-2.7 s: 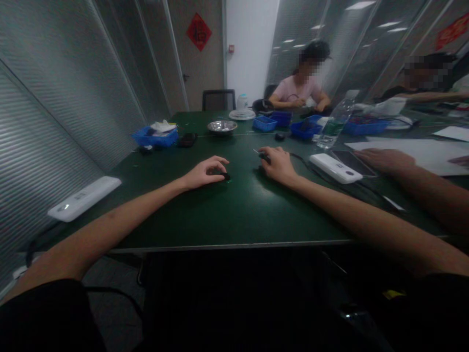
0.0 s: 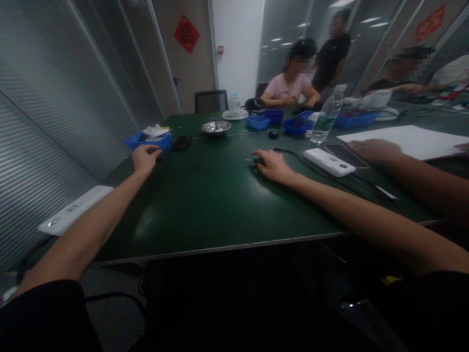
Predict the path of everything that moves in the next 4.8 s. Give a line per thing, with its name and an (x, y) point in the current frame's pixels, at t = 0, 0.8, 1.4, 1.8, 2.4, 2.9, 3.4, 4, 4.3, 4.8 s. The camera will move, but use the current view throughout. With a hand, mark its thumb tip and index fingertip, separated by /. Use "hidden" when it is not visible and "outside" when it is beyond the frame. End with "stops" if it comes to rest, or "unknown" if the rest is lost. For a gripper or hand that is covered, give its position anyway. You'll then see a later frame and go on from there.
left hand: (162, 152)/(160, 148) (161, 158)/(158, 156) (158, 160)/(155, 157) (158, 159)/(153, 156) (158, 159)/(154, 157) (157, 159)/(155, 157) (158, 159)/(158, 158) stops

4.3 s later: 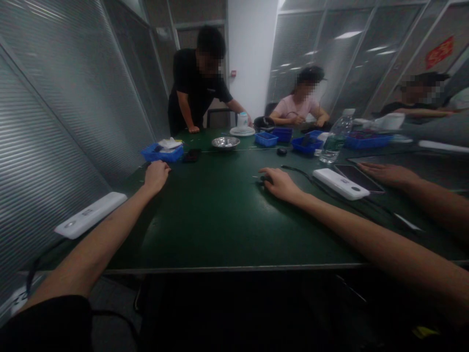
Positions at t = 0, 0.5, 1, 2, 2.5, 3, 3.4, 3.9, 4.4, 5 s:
small black plastic part: hidden hidden (195, 173) (234, 196) stops
thin metal-tipped hand tool: (261, 177) (261, 177) (254, 178) (247, 194) (245, 195) (241, 198) (243, 193) (245, 187) stops
left hand: (170, 169)/(170, 171) (170, 170)/(170, 171) (195, 175)/(197, 174) (234, 198)/(236, 195) (233, 199)/(236, 196) (233, 201)/(236, 199) (234, 203)/(237, 200) (234, 201)/(238, 187) (233, 200)/(240, 196) (234, 203)/(242, 200)
right hand: (266, 183)/(259, 173) (266, 183)/(259, 173) (259, 185)/(254, 180) (251, 199)/(247, 195) (249, 202)/(244, 198) (246, 204)/(240, 201) (240, 203)/(235, 200) (248, 189)/(247, 188) stops

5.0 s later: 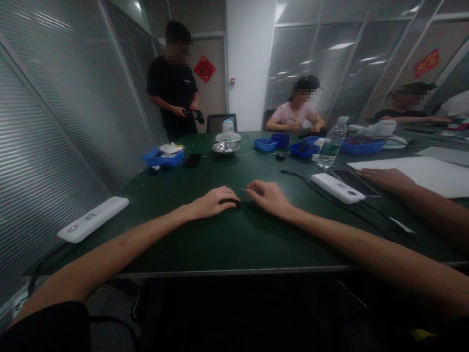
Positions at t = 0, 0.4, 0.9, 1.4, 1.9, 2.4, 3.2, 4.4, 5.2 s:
small black plastic part: (236, 203) (231, 199) (186, 176) (177, 176) (169, 176) (168, 176) hidden (233, 201) (236, 204)
thin metal-tipped hand tool: (246, 190) (246, 190) (246, 192) (244, 192) (244, 192) (244, 194) (245, 193) (242, 200) (244, 195)
left hand: (235, 207)/(242, 204) (230, 201)/(235, 199) (187, 177)/(191, 174) (170, 175)/(172, 174) (169, 174)/(174, 174) (168, 175)/(170, 172) (182, 175)/(182, 175) (231, 200)/(236, 199) (235, 205)/(239, 205)
right hand: (249, 191)/(248, 192) (248, 193)/(247, 193) (248, 194)/(246, 193) (247, 195)/(246, 194) (247, 196)/(246, 195) (247, 196)/(246, 196) (247, 197)/(246, 196) (246, 204)/(243, 201) (243, 208)/(237, 202)

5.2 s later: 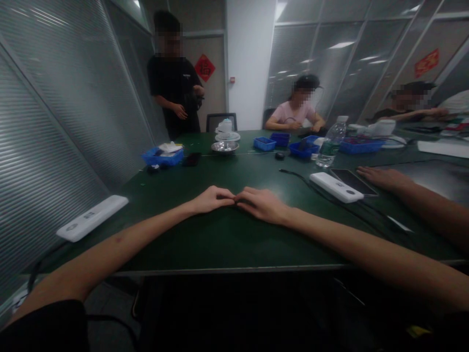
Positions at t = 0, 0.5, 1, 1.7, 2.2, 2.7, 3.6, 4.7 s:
small black plastic part: (234, 202) (236, 204) (234, 198) (205, 179) (175, 176) (175, 177) hidden (233, 200)
left hand: (234, 204)/(238, 204) (233, 206)/(240, 187) (233, 200)/(238, 197) (205, 181)/(210, 178) (177, 175)/(179, 174) (177, 176)/(174, 173) (178, 175)/(175, 174) (231, 200)/(234, 197)
right hand: (242, 207)/(236, 201) (247, 195)/(245, 193) (249, 193)/(248, 192) (249, 195)/(248, 194) (248, 196)/(248, 194) (248, 196)/(248, 195) (248, 196)/(248, 195) (248, 202)/(245, 199)

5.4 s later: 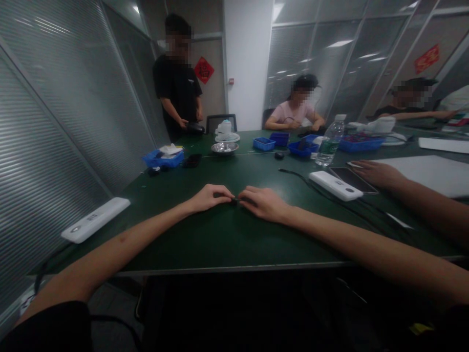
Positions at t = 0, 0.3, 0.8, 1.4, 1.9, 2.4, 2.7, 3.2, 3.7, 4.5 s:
small black plastic part: (234, 201) (234, 200) (235, 201) (235, 203) (238, 201) (222, 189) (190, 178) (178, 176) stops
thin metal-tipped hand tool: (240, 199) (239, 199) (240, 195) (242, 191) stops
left hand: (231, 201)/(236, 200) (230, 200)/(236, 198) (232, 202)/(237, 200) (232, 205)/(238, 188) (236, 204)/(240, 200) (221, 192)/(224, 187) (190, 182)/(192, 175) (178, 177)/(180, 175) (177, 177)/(180, 171) (178, 178)/(179, 176)
right hand: (243, 205)/(239, 200) (242, 204)/(238, 200) (241, 204)/(237, 201) (246, 192)/(244, 194) stops

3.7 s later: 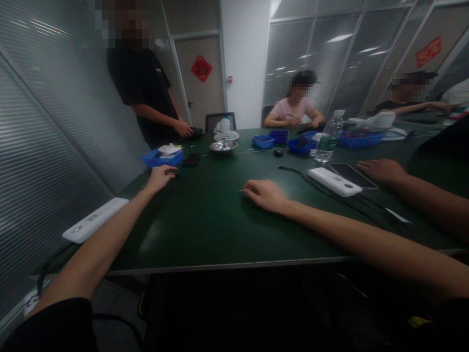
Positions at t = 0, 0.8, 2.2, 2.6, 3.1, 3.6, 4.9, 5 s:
small black plastic part: (176, 176) (175, 176) (231, 198) (231, 198) (234, 201) stops
thin metal-tipped hand tool: (243, 190) (243, 190) (240, 195) (240, 196) (237, 198) hidden (238, 191) (240, 193)
left hand: (176, 177)/(178, 170) (177, 177)/(177, 175) (229, 198)/(232, 197) (229, 197)/(233, 197) (231, 203)/(235, 200) (232, 202)/(235, 202) (234, 204)/(237, 190) (234, 201)/(235, 194)
right hand: (247, 192)/(245, 192) (247, 192)/(245, 192) (243, 200)/(241, 196) (244, 201)/(242, 197) (241, 203)/(237, 199) (240, 204)/(235, 201) (242, 195)/(239, 195) (243, 196)/(240, 194)

